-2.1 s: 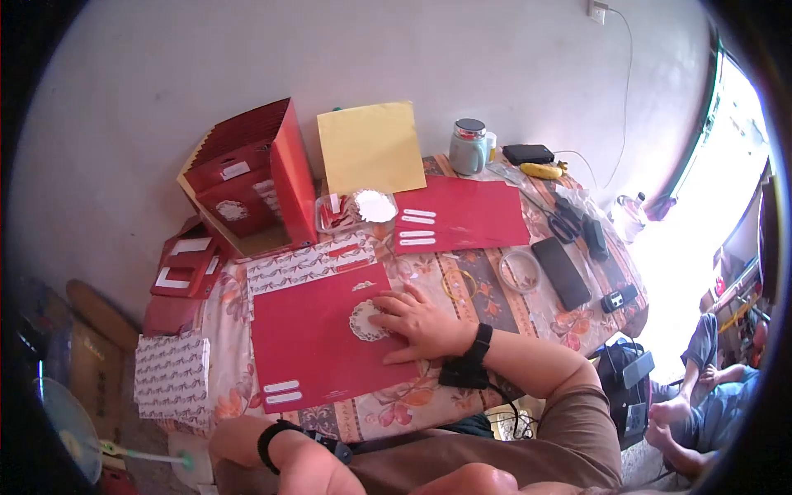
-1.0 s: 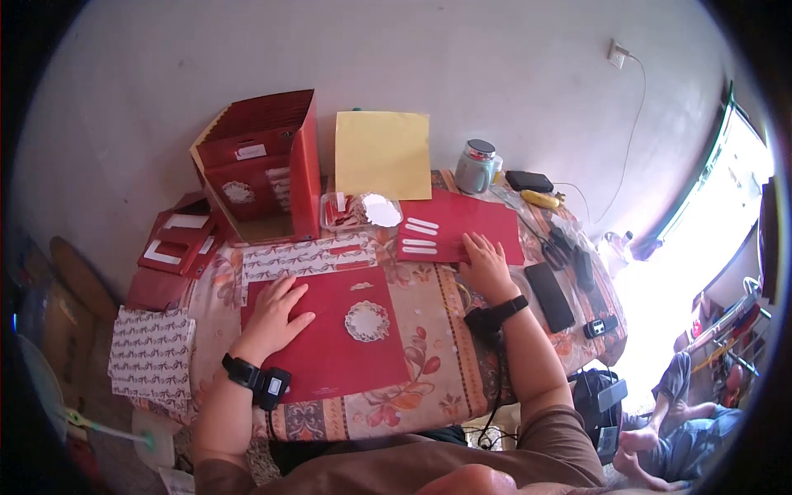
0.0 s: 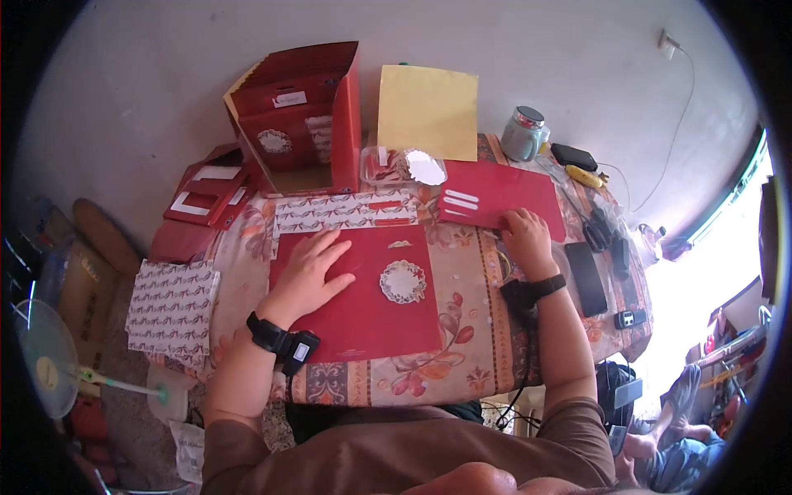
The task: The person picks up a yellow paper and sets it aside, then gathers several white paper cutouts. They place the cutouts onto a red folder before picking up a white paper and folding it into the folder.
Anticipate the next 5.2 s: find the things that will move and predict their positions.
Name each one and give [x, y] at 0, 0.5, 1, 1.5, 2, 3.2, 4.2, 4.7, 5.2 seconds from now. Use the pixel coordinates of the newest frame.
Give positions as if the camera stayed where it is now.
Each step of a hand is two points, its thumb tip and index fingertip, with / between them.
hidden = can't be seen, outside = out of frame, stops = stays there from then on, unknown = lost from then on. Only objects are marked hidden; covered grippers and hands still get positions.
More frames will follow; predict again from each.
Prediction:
red card sheet with white back: [356, 293] [354, 295] [369, 319] [313, 198] [331, 217] [396, 241] [401, 246] [394, 247] [396, 259]
left hand: [350, 281]/[347, 244] [360, 363]/[382, 292] [368, 371]/[407, 323] [255, 255]/[274, 236] [259, 226]/[270, 205] [365, 289]/[374, 284] [366, 290]/[373, 284] [372, 291]/[377, 278] [367, 292]/[376, 277]
right hand: [507, 230]/[505, 216] [506, 231]/[506, 216] [506, 231]/[505, 215] [505, 230]/[507, 212] [454, 249]/[449, 237] [430, 280]/[418, 266] [429, 285]/[417, 264] [419, 287]/[410, 273] [423, 287]/[410, 269]

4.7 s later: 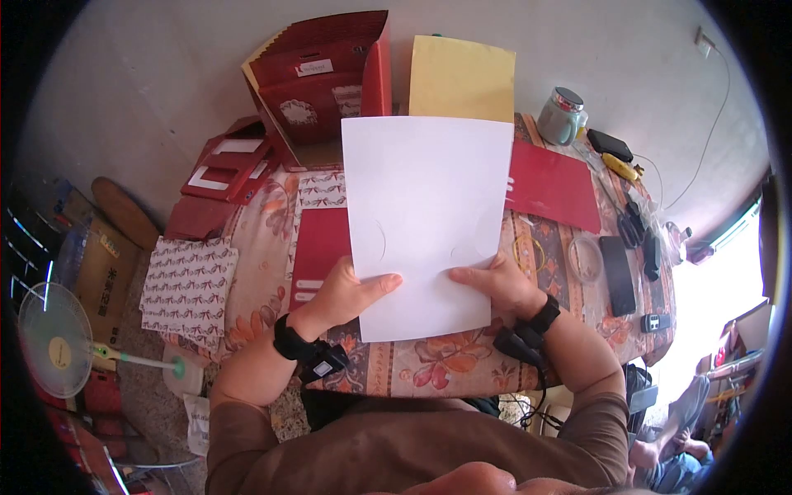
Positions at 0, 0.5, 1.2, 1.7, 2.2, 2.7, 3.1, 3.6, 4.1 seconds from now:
red card sheet with white back: [426, 229] [427, 243] [440, 299] [440, 309] [440, 276] [434, 248] [420, 257] [395, 212] [401, 209]
left hand: [400, 276]/[406, 262] [394, 278]/[404, 261] [393, 292]/[412, 273] [396, 300]/[415, 277] [378, 264]/[402, 252] [397, 292]/[405, 264] [396, 292]/[403, 266] [379, 256]/[385, 263] [383, 253]/[388, 247]
right hand: [451, 274]/[441, 258] [455, 275]/[442, 255] [467, 278]/[443, 266] [478, 281]/[448, 274] [478, 266]/[462, 255] [462, 276]/[446, 259] [447, 291]/[427, 275] [472, 284]/[431, 270] [447, 275]/[436, 282]

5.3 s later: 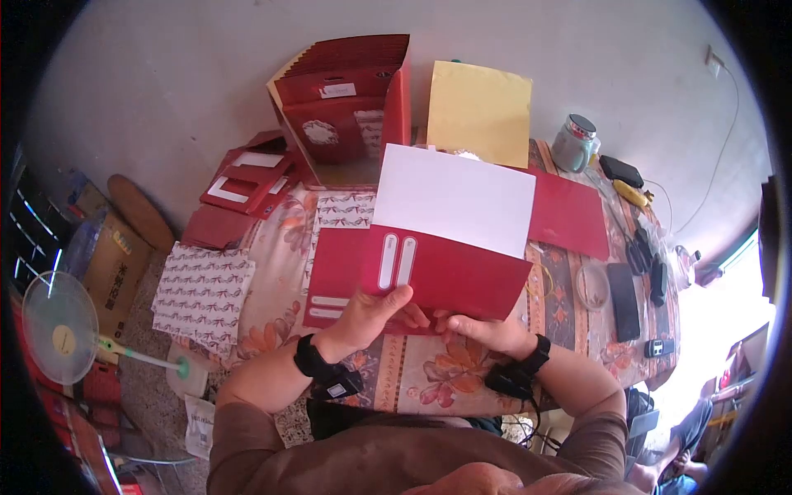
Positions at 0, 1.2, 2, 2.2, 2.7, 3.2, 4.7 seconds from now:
red card sheet with white back: [450, 238] [430, 209] [411, 227] [407, 222] [437, 242] [438, 239] [445, 240]
left hand: [405, 287]/[421, 287] [380, 261]/[398, 266] [397, 283]/[415, 286] [399, 286]/[414, 284] [417, 306]/[429, 298] [409, 296]/[419, 284] [403, 290]/[419, 289]
right hand: [450, 320]/[438, 310] [488, 275]/[468, 291] [463, 298]/[446, 308] [455, 317]/[441, 304] [447, 326]/[439, 313] [456, 316]/[444, 310] [459, 311]/[445, 308]

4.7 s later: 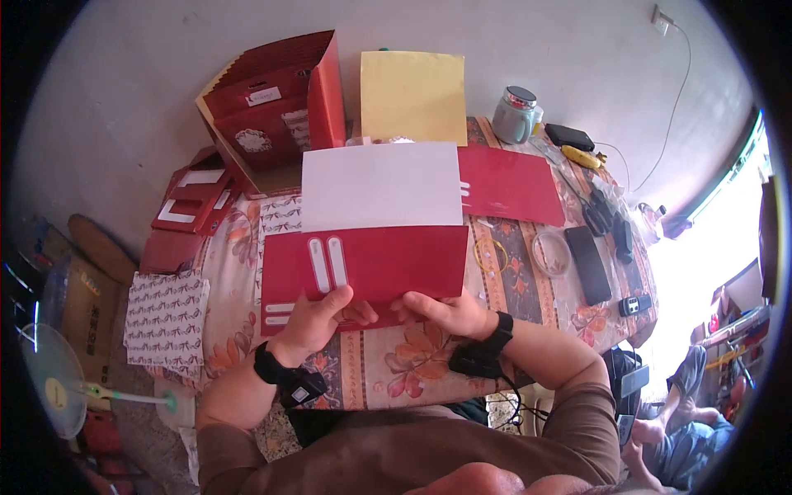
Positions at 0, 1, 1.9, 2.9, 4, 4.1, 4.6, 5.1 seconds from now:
red card sheet with white back: [381, 229] [401, 227] [381, 230] [358, 218] [371, 252] [374, 259] [386, 274] [383, 280]
left hand: [345, 286]/[363, 282] [361, 294]/[369, 290] [369, 307]/[371, 300] [344, 286]/[344, 284] [328, 264]/[335, 252] [330, 266]/[338, 255] [342, 277]/[351, 269] [345, 287]/[353, 283]
right hand: [407, 298]/[393, 298] [402, 305]/[390, 293] [408, 293]/[398, 291] [439, 263]/[427, 266] [430, 273]/[415, 260] [434, 269]/[417, 254] [429, 275]/[417, 260] [425, 286]/[412, 261]

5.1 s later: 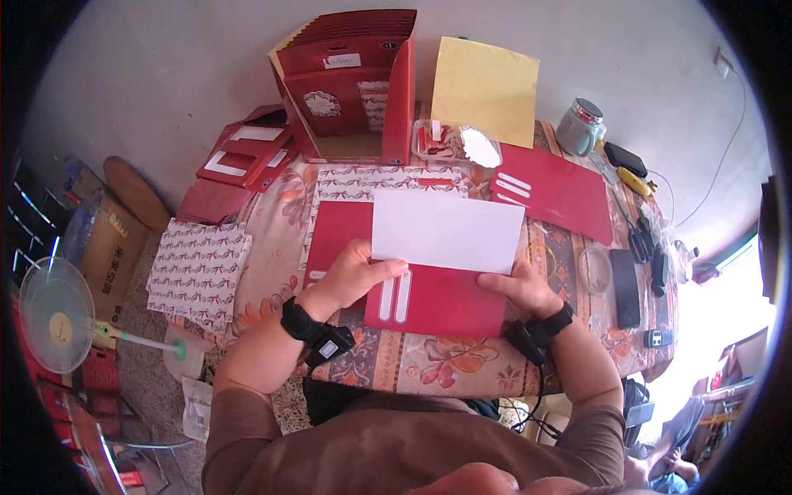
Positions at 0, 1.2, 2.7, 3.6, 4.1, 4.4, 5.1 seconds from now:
red card sheet with white back: [442, 265] [450, 269] [440, 284] [458, 244] [466, 247] [449, 228] [451, 227]
left hand: [403, 266]/[411, 263] [411, 282]/[424, 261] [408, 275]/[418, 265] [392, 240]/[418, 245] [407, 283]/[425, 272] [392, 263]/[413, 246] [408, 269]/[420, 263]
right hand: [480, 279]/[471, 252] [483, 285]/[474, 255] [482, 288]/[468, 268] [532, 231]/[498, 229] [545, 224]/[510, 219] [493, 266]/[488, 242] [484, 266]/[475, 256]

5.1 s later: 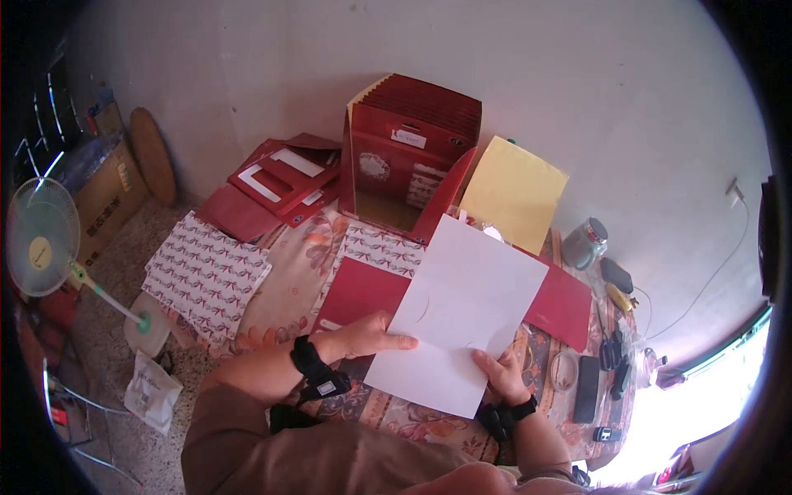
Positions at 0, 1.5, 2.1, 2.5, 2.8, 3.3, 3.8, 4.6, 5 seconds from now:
red card sheet with white back: [458, 316] [456, 321] [448, 320] [445, 318] [444, 317] [443, 302] [449, 306] [449, 333] [447, 321]
left hand: [415, 343]/[425, 338] [414, 362]/[431, 337] [415, 356]/[432, 333] [415, 348]/[427, 331] [412, 333]/[420, 330] [410, 323]/[418, 322] [412, 330]/[418, 325] [415, 341]/[422, 337] [415, 345]/[424, 337]
right hand: [475, 353]/[470, 342] [467, 374]/[464, 347] [466, 370]/[466, 343] [471, 363]/[466, 348] [477, 356]/[470, 345] [485, 348]/[473, 342] [478, 352]/[469, 343] [469, 362]/[470, 339] [469, 364]/[468, 342]

